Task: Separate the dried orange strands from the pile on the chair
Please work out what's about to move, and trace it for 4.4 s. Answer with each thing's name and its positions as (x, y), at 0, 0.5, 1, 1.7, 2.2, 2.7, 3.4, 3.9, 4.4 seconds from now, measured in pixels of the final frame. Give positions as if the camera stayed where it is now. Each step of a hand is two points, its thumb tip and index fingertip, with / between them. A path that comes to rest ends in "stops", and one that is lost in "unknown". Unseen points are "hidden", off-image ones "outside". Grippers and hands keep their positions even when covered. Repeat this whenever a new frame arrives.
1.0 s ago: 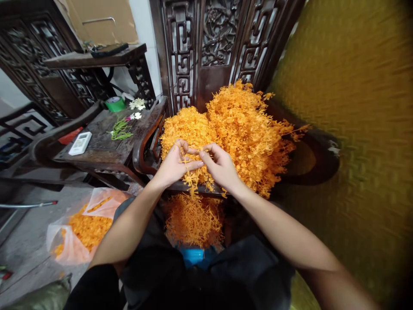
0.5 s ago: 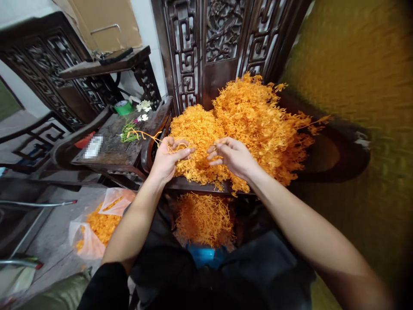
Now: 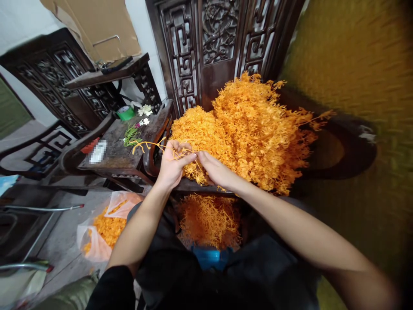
dried orange sprig with a long bent stem: (173, 150) (183, 152) (188, 162) (166, 150) (158, 146) (169, 145) (175, 147) (131, 150) (142, 152)
left hand: (199, 157)/(177, 151) (204, 162)/(183, 150) (200, 171)/(186, 154) (187, 156)/(166, 146) (187, 147)/(163, 144) (194, 141)/(170, 143) (205, 141)/(180, 144) (157, 145)/(137, 145) (151, 158)/(149, 138)

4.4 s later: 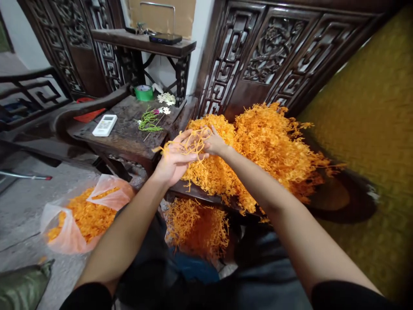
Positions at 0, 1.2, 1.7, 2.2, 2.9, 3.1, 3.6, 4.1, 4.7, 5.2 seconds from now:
branching dried orange sprig: hidden hidden hidden hidden hidden hidden (307, 171) (339, 171) (375, 183) (351, 91)
left hand: (199, 157)/(198, 133) (214, 223)/(213, 214) unknown

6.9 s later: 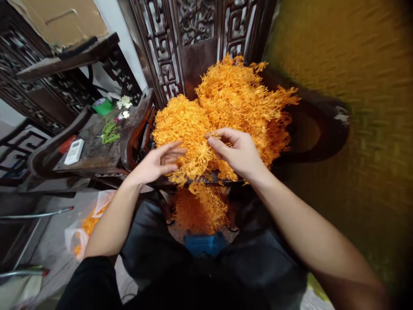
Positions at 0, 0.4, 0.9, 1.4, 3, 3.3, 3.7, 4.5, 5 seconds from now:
branching dried orange sprig: (199, 168) (190, 171) (191, 184) (187, 180) (180, 177) (179, 180) (186, 177) (176, 173) (174, 187)
left hand: (182, 171)/(188, 149) (190, 160)/(189, 159) (193, 157)/(190, 169) (192, 156)/(187, 169) (184, 148)/(184, 155) (183, 146)/(179, 155) (186, 144)/(183, 155) (176, 141)/(174, 150) (191, 157)/(186, 166)
right hand: (205, 141)/(204, 142) (196, 151)/(198, 140) (192, 165)/(187, 137) (200, 155)/(203, 150) (201, 135)/(197, 128) (226, 117)/(219, 124) (185, 148)/(184, 148) (215, 130)/(205, 121) (249, 107)/(246, 118)

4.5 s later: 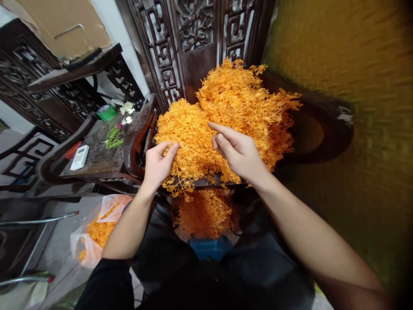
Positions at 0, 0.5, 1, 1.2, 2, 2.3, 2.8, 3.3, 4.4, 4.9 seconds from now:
branching dried orange sprig: (179, 177) (178, 190) (178, 192) (177, 193) (162, 215) (162, 212) (182, 178) (189, 185) (200, 172) (191, 162)
left hand: (178, 145)/(177, 153) (193, 161)/(189, 169) (193, 167)/(190, 172) (196, 166)/(194, 169) (202, 211)/(192, 210) (193, 199)/(202, 191) (191, 178)/(184, 145) (192, 165)/(186, 153) (182, 167)/(178, 168) (161, 164)/(161, 160)
right hand: (216, 134)/(207, 125) (249, 111)/(247, 121) (206, 138)/(212, 146) (218, 122)/(218, 135) (213, 135)/(214, 133) (217, 140)/(216, 141) (182, 168)/(187, 163) (194, 157)/(201, 166) (216, 127)/(219, 134) (226, 118)/(228, 127)

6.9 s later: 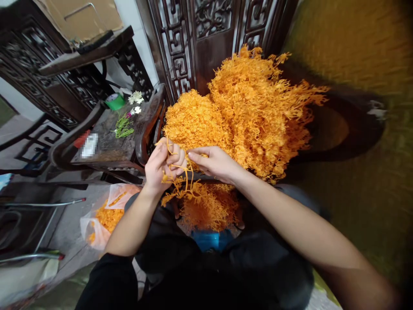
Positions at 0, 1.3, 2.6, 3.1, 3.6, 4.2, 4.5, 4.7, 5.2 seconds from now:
branching dried orange sprig: (179, 174) (201, 177) (198, 173) (194, 181) (204, 187) (182, 197) (186, 194) (190, 186) (176, 208)
left hand: (169, 140)/(170, 154) (195, 200)/(193, 197) (192, 151)/(190, 143) (200, 164)/(200, 160) (197, 156)/(194, 167) (195, 157)/(192, 167) (196, 155)/(189, 164) (198, 154)/(191, 161) (187, 161)/(179, 174)
right hand: (185, 153)/(187, 160) (204, 158)/(209, 161) (196, 162)/(208, 170) (191, 177)/(208, 180) (195, 150)/(196, 151) (193, 166)/(186, 133) (183, 166)/(195, 117) (189, 152)/(187, 136) (231, 105)/(229, 112)

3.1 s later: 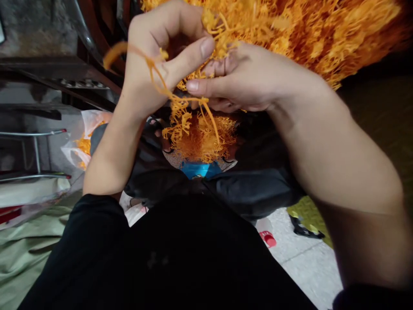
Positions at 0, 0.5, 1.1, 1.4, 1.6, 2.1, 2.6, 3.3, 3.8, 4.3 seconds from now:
branching dried orange sprig: (187, 90) (208, 97) (161, 111) (171, 106) (179, 92) (144, 130) (191, 63) outside outside hidden
left hand: (208, 32)/(207, 35) outside/(191, 50) outside/(187, 34) outside/(178, 31) outside/(185, 23) unknown
right hand: (182, 79)/(213, 90) outside outside unknown

